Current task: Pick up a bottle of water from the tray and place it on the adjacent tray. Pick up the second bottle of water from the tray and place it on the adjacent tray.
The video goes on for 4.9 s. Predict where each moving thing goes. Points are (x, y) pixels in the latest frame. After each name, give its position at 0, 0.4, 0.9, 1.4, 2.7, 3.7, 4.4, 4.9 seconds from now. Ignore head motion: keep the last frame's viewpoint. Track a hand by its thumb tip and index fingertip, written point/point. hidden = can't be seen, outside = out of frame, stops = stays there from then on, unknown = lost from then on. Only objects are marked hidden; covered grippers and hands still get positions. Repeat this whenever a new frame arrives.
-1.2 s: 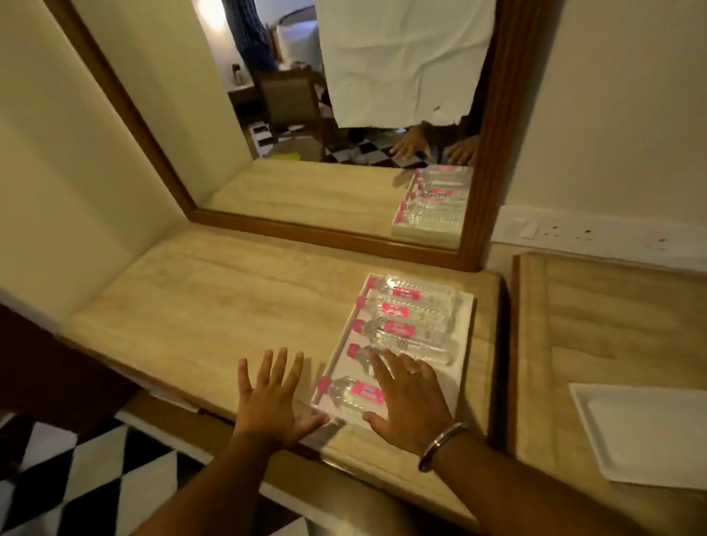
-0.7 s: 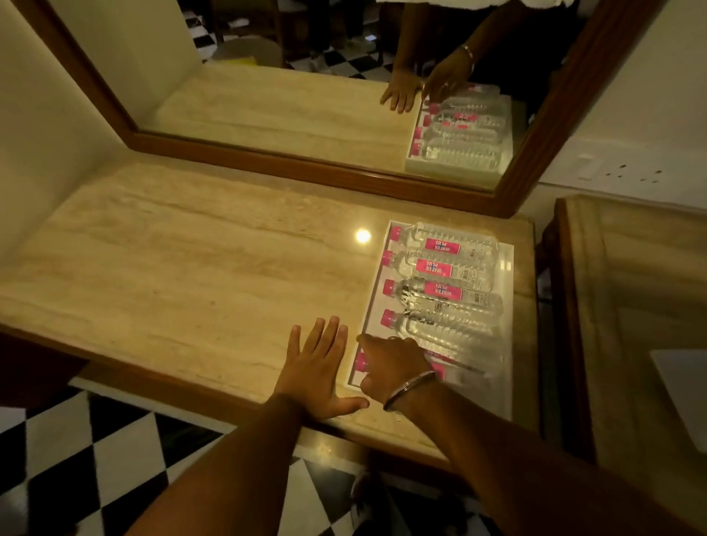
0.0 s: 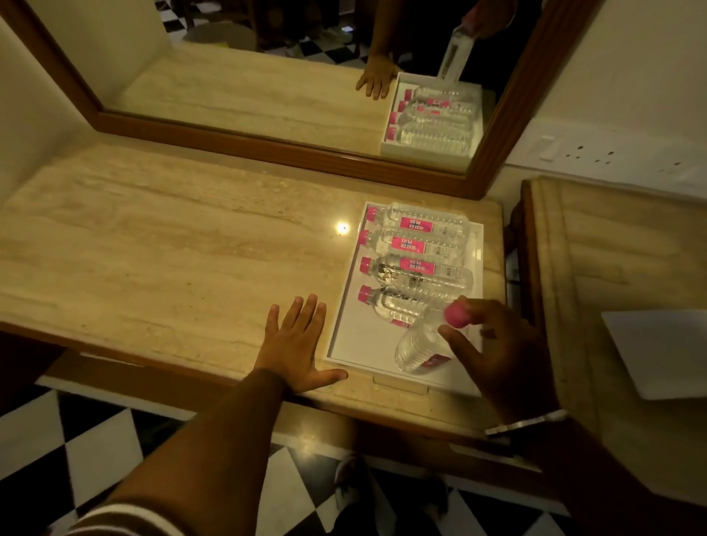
clear water bottle with pink cap: (430, 340) (533, 341) outside outside outside stops
clear water bottle with pink cap: (407, 307) (407, 307) (407, 307) (407, 307) (407, 307) (429, 305) (513, 329) outside
left hand: (346, 371)/(320, 304) (413, 363)/(379, 277) (693, 418)/(605, 310) (673, 419)/(599, 317) (364, 390)/(308, 315) (352, 376)/(322, 306) (383, 372)/(334, 293) (664, 432)/(579, 326)
right hand: (440, 327)/(454, 313) (566, 334)/(610, 274) outside outside (418, 361)/(422, 283) (433, 291)/(450, 262) (555, 311)/(578, 260) outside

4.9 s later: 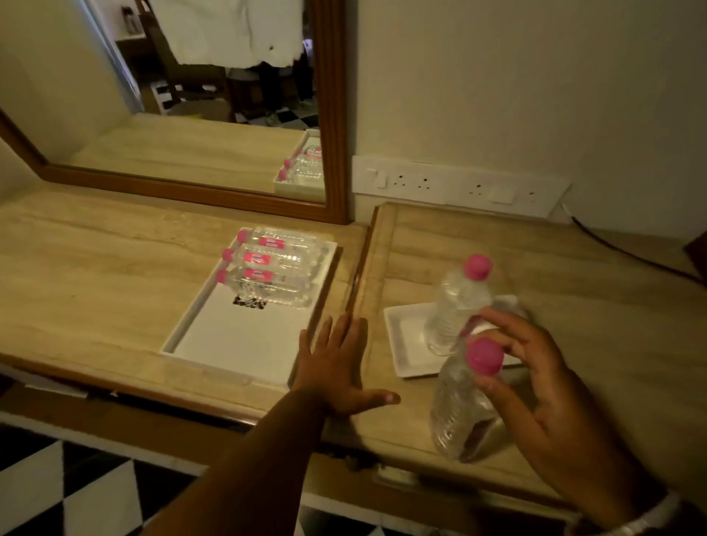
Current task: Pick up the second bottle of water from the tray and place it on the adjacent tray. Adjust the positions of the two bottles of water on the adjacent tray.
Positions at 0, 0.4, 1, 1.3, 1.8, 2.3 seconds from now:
clear water bottle with pink cap: (457, 307) (457, 307) (457, 307) (457, 307) (453, 304) (434, 303)
clear water bottle with pink cap: (465, 402) (549, 336) (512, 311) (508, 309) (500, 320) (513, 321)
left hand: (397, 398)/(358, 314) (428, 400)/(384, 318) (429, 400)/(385, 315) (469, 363)/(415, 302) (471, 341)/(440, 301) (457, 349)/(437, 295)
right hand: (476, 372)/(482, 310) (583, 315)/(622, 245) (533, 288)/(558, 239) (511, 340)/(517, 292) (490, 359)/(506, 313) (499, 358)/(521, 314)

